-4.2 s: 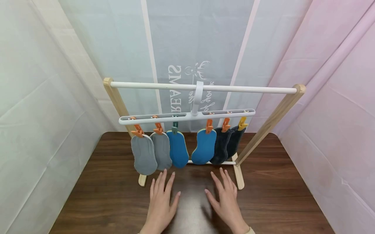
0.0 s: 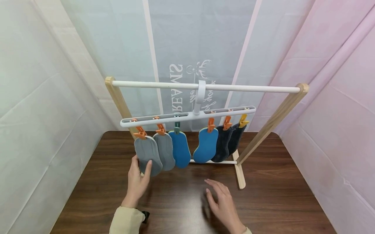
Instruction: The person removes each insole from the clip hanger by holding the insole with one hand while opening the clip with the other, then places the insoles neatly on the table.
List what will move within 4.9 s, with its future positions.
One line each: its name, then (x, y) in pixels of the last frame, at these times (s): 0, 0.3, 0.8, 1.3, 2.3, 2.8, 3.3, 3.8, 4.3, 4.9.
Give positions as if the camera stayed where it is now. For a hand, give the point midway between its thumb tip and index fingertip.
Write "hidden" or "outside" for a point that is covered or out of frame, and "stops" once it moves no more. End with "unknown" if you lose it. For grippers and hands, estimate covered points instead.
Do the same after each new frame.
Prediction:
left hand: (148, 159) (147, 157) (147, 160) (146, 161) (145, 164) (145, 165) stops
right hand: (208, 188) (204, 186) (200, 179) (197, 164) (174, 156) (167, 151) (159, 148) (150, 144) (145, 137) (140, 133)

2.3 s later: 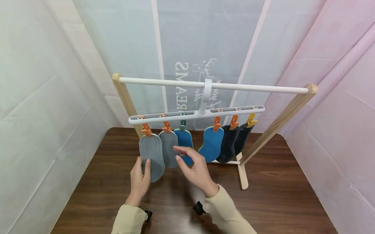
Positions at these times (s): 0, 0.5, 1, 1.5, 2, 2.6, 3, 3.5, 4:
gray insole: (152, 157) (151, 158) (151, 158) (151, 159) (150, 159) (151, 161) (151, 160) (151, 163) (152, 166)
left hand: (149, 161) (149, 163) (149, 163) (149, 163) (148, 163) (149, 164) (149, 165) (149, 167) (150, 170)
right hand: (178, 154) (172, 149) (164, 146) (154, 142) (150, 135) (145, 130) stops

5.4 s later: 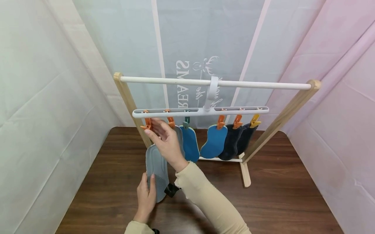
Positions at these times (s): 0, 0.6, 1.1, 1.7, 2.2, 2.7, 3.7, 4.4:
gray insole: (157, 172) (157, 174) (158, 177) (160, 182) (167, 189) (169, 193) (171, 196) (171, 196)
left hand: (155, 177) (155, 178) (155, 178) (156, 184) (162, 188) (165, 191) (168, 194) (169, 193)
right hand: (149, 125) (148, 128) (152, 135) (166, 140) (177, 142) (178, 142) stops

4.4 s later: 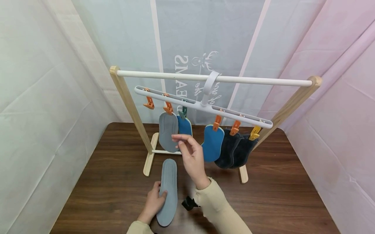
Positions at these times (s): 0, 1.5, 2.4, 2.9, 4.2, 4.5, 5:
left hand: (167, 190) (167, 191) (166, 189) (164, 179) (165, 159) (165, 156) (165, 150)

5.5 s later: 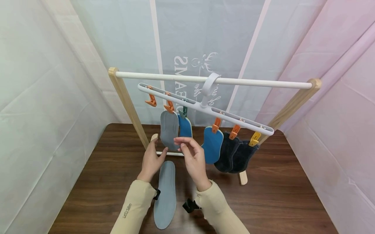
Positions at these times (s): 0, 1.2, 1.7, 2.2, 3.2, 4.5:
gray insole: (170, 131) (170, 132) (170, 134) (169, 138) (172, 145) (168, 149)
left hand: (164, 144) (168, 137) (169, 139) (168, 140) (170, 151) (168, 154)
right hand: (181, 142) (181, 143) (182, 143) (181, 143) (179, 140) (172, 121)

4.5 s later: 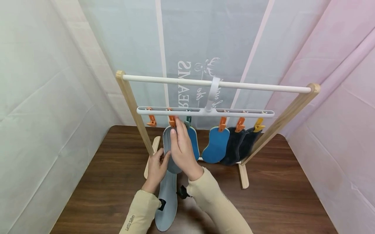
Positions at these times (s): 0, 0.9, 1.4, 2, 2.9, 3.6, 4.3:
gray insole: (171, 150) (172, 152) (174, 153) (173, 154) (173, 161) (171, 164) (168, 166)
left hand: (171, 156) (169, 159) (169, 160) (169, 163) (171, 166) (169, 169) (166, 172)
right hand: (175, 123) (171, 120) (170, 120) (170, 120) (171, 121) (167, 119) (164, 121)

